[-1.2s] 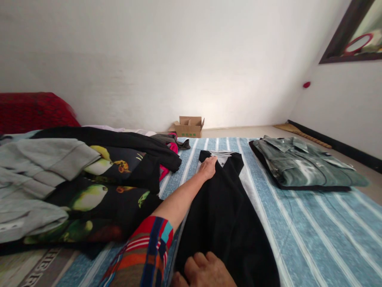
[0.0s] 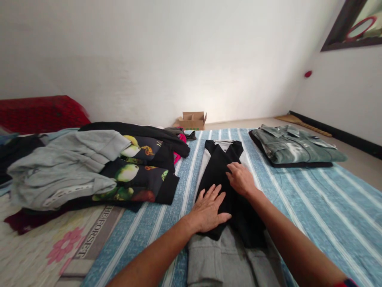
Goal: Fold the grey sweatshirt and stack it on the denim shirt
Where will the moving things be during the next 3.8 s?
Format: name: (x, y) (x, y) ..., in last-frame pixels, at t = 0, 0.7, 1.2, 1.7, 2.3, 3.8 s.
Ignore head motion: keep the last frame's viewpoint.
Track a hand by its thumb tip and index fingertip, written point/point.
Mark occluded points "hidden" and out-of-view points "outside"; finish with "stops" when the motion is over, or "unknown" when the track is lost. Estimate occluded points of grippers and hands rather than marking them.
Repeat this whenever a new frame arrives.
left hand: (230, 217)/(227, 194) (228, 214)/(224, 193) (219, 229)/(219, 209) stops
right hand: (228, 173)/(228, 169) (223, 188)/(226, 177) (219, 219)/(221, 202) unknown

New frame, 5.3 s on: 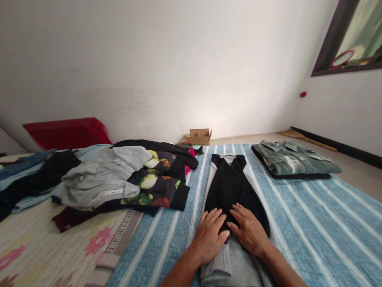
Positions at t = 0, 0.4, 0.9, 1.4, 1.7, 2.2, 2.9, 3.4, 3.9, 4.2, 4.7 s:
left hand: (226, 234)/(228, 216) (226, 234)/(228, 216) (227, 234)/(227, 217) (228, 234)/(228, 217) (228, 233)/(228, 216) (218, 228)/(220, 214) (220, 260)/(225, 242) outside/(226, 256) (226, 283)/(234, 260) (220, 278)/(234, 256) (220, 264)/(230, 242)
right hand: (229, 223)/(229, 211) (228, 223)/(229, 211) (229, 223)/(229, 211) (230, 223)/(230, 211) (230, 223)/(230, 211) (236, 231)/(235, 216) (238, 264)/(233, 237) outside/(243, 257) (249, 281)/(234, 258) (242, 284)/(235, 255) (251, 259)/(236, 245)

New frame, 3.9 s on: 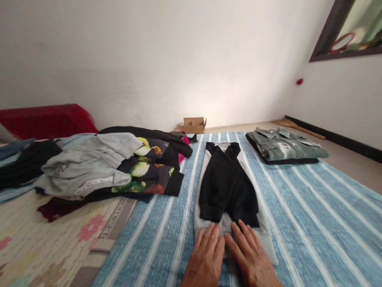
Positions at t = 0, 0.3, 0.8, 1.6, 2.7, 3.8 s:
grey sweatshirt with black sleeves: (229, 199) (229, 199) (227, 197) (227, 192) (224, 181) (226, 182)
left hand: (217, 258)/(225, 238) (212, 254)/(225, 234) (212, 242)/(221, 223) (212, 224)/(218, 221) (213, 213)/(216, 218) (211, 200)/(212, 197)
right hand: (238, 254)/(225, 237) (232, 257)/(226, 233) (240, 236)/(226, 225) (245, 239)/(232, 222) (242, 223)/(230, 213) (224, 209)/(219, 206)

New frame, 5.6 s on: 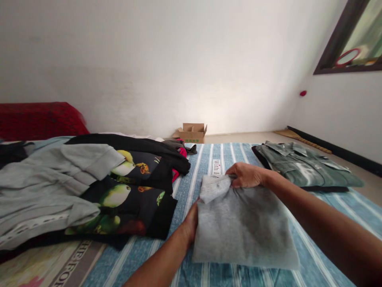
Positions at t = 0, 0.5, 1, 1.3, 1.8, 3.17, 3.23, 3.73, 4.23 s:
grey sweatshirt with black sleeves: (242, 222) (235, 218) (238, 217) (239, 212) (236, 217) (236, 216) (236, 215) (232, 211) (235, 215)
left hand: (208, 189)/(220, 195) (214, 209)/(220, 206) (215, 208)/(216, 202) (209, 192)/(212, 191) (216, 187)/(214, 182) (212, 190)/(211, 182) (211, 190)/(210, 181) (222, 195)/(228, 187) (225, 201)/(227, 193)
right hand: (236, 187)/(234, 189) (222, 178)/(224, 169) (241, 177)/(246, 179) (248, 167)/(251, 159) (248, 184)/(250, 187) unknown

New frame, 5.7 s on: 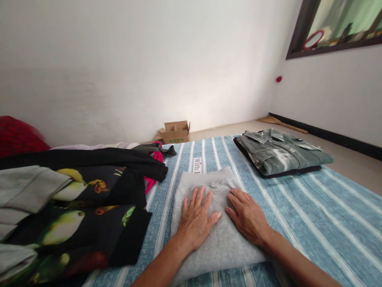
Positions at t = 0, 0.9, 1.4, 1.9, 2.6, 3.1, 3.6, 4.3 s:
grey sweatshirt with black sleeves: (216, 223) (213, 223) (208, 225) (210, 221) (216, 224) (212, 204) (224, 262) (227, 267)
left hand: (218, 213)/(212, 194) (204, 218)/(196, 197) (191, 220)/(187, 204) (187, 192)/(184, 192) (191, 185)/(191, 181) (182, 169)/(183, 161) outside outside
right hand: (228, 208)/(226, 198) (214, 219)/(217, 195) (216, 233)/(217, 211) (215, 232)/(211, 208) (224, 180)/(227, 177) (233, 160)/(232, 154) outside outside

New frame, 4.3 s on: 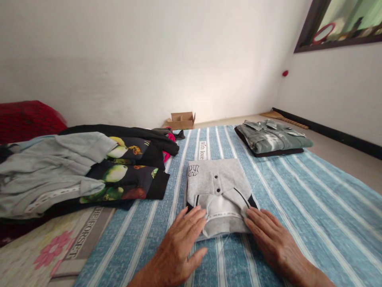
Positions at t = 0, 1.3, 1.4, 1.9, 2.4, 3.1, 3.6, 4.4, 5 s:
left hand: (198, 247)/(210, 224) (224, 250)/(226, 231) (222, 243)/(226, 228) (194, 207)/(195, 199) (196, 186)/(194, 190) (192, 187)/(185, 192) (190, 190)/(183, 186) (191, 188)/(182, 197) (190, 194)/(183, 202)
right hand: (258, 234)/(244, 224) (241, 244)/(231, 233) (242, 244)/(232, 234) (257, 209)/(253, 201) (249, 206)/(244, 200) (250, 209)/(245, 200) (235, 213)/(233, 199) (236, 211)/(232, 198) (236, 210)/(233, 197)

